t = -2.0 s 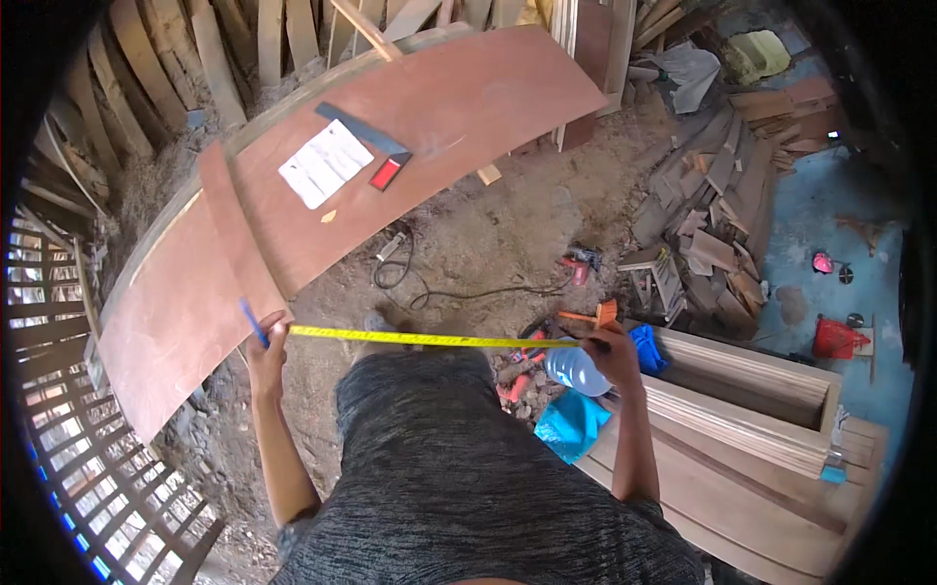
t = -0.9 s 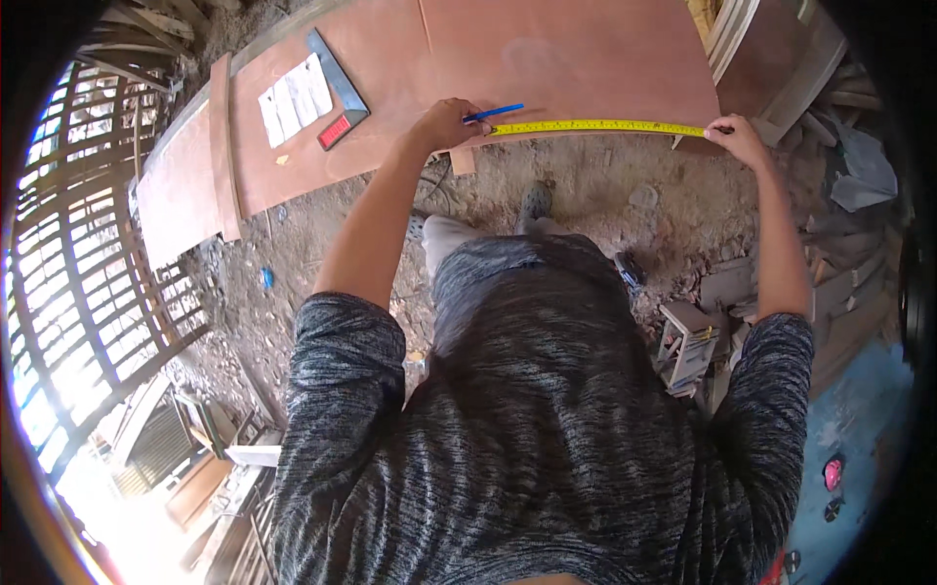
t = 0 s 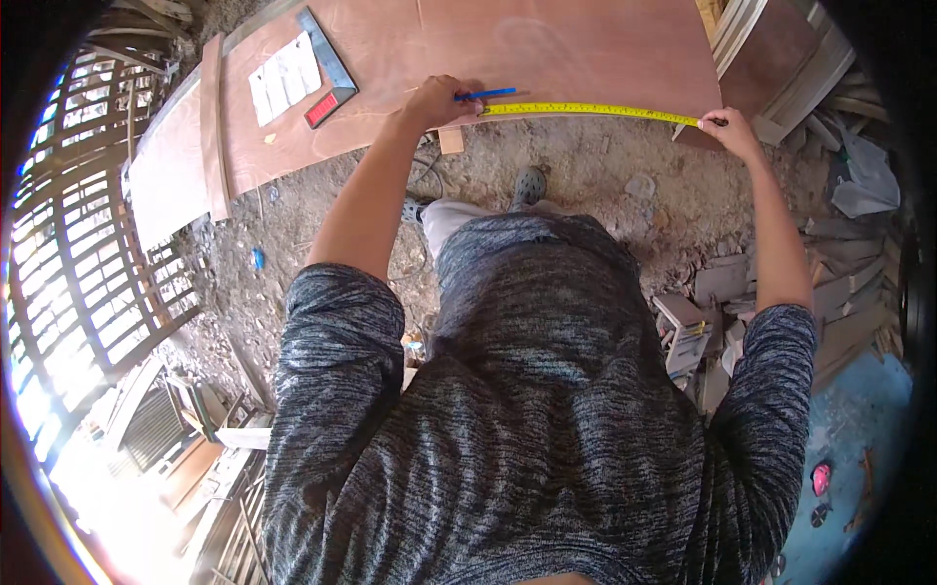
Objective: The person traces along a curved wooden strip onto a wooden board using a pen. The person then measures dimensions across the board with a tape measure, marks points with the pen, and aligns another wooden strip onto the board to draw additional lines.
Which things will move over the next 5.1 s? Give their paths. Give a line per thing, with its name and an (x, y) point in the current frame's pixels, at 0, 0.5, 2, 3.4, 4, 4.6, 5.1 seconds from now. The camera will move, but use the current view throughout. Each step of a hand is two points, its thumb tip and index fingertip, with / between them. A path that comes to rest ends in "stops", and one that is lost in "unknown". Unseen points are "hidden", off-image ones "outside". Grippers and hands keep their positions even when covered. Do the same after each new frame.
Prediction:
tape measure with yellow blade: (590, 108) (589, 107) (623, 108) (613, 103) (360, 242) (243, 144) (233, 139)
blue pen: (485, 94) (485, 94) (473, 95) (471, 107) (347, 230) (235, 360) (188, 291)
left hand: (481, 111)/(476, 94) (481, 110)/(476, 97) (472, 109)/(473, 98) (462, 114)/(458, 104) (361, 238)/(364, 230) (238, 360)/(244, 350) (190, 298)/(195, 291)
right hand: (699, 123)/(706, 122) (699, 122)/(705, 123) (732, 129)/(736, 125) (730, 118)/(731, 114) (352, 252)/(353, 216) (245, 151)/(244, 129) (235, 140)/(227, 117)

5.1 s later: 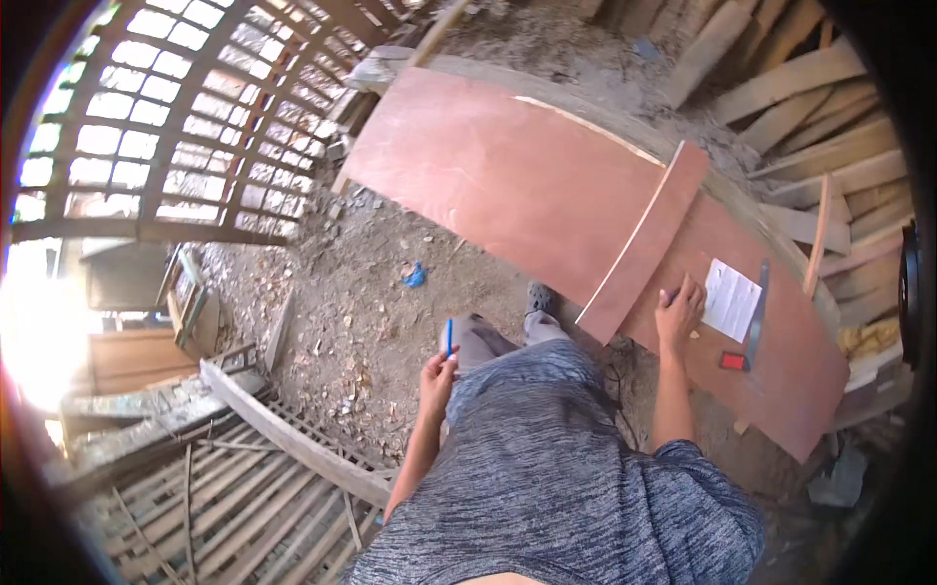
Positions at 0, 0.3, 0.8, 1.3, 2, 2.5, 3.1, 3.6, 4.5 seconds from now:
blue pen: (449, 339) (491, 264) (589, 359) (582, 351) (447, 322) (327, 223) (319, 192) (367, 239) (340, 207)
flat plywood strip: (649, 241) (649, 241) (648, 241) (651, 251) (481, 192) (422, 179) (408, 162) (482, 194) (457, 157)
left hand: (456, 357)/(458, 347) (480, 284)/(483, 277) (419, 259)/(428, 252) (387, 231)/(392, 225) (449, 185)/(480, 203) (376, 145)/(406, 159) (320, 132)/(361, 149) (418, 156)/(444, 171) (399, 138)/(425, 152)
right hand: (667, 295)/(688, 276) (550, 269)/(560, 251) (617, 334)/(607, 339) (599, 331)/(597, 332) (425, 290)/(442, 301) (314, 213)/(327, 191) (299, 184)/(315, 165) (366, 233)/(345, 200) (326, 191)/(338, 195)

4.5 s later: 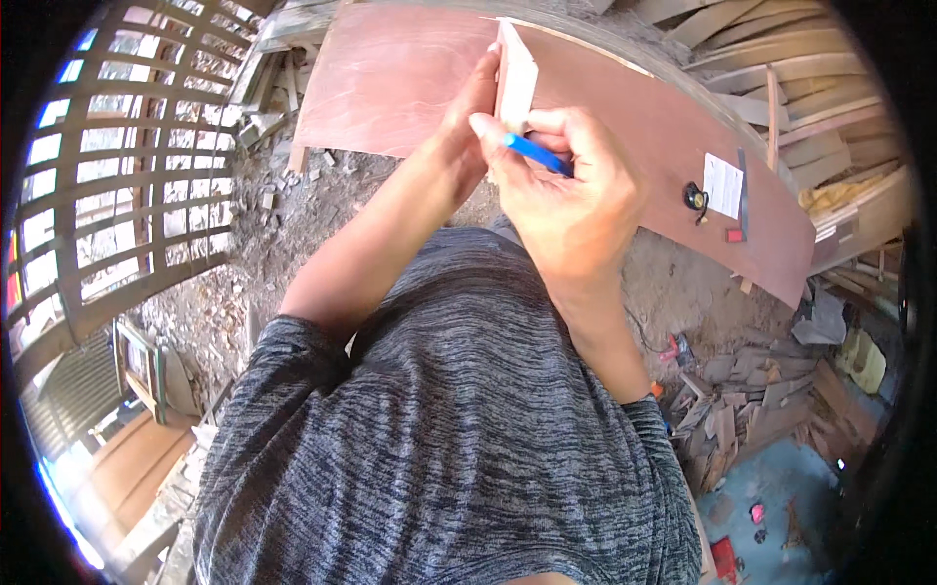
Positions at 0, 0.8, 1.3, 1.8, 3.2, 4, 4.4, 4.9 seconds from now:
blue pen: (537, 154) (532, 148) (533, 272) (467, 263) (482, 239) stops
flat plywood strip: (515, 80) (507, 82) (505, 134) (484, 127) (496, 113) (491, 125) stops
left hand: (499, 58)/(529, 75) (485, 51)/(529, 72) (515, 155)/(479, 133) (492, 125)/(465, 84) (523, 94)/(504, 50) stops
right hand: (484, 131)/(529, 136) (474, 131)/(519, 133) (503, 250)/(518, 248) (456, 244)/(458, 249) (475, 220)/(473, 228) (470, 220)/(468, 224) (470, 218)/(468, 221) (474, 219)/(474, 217)

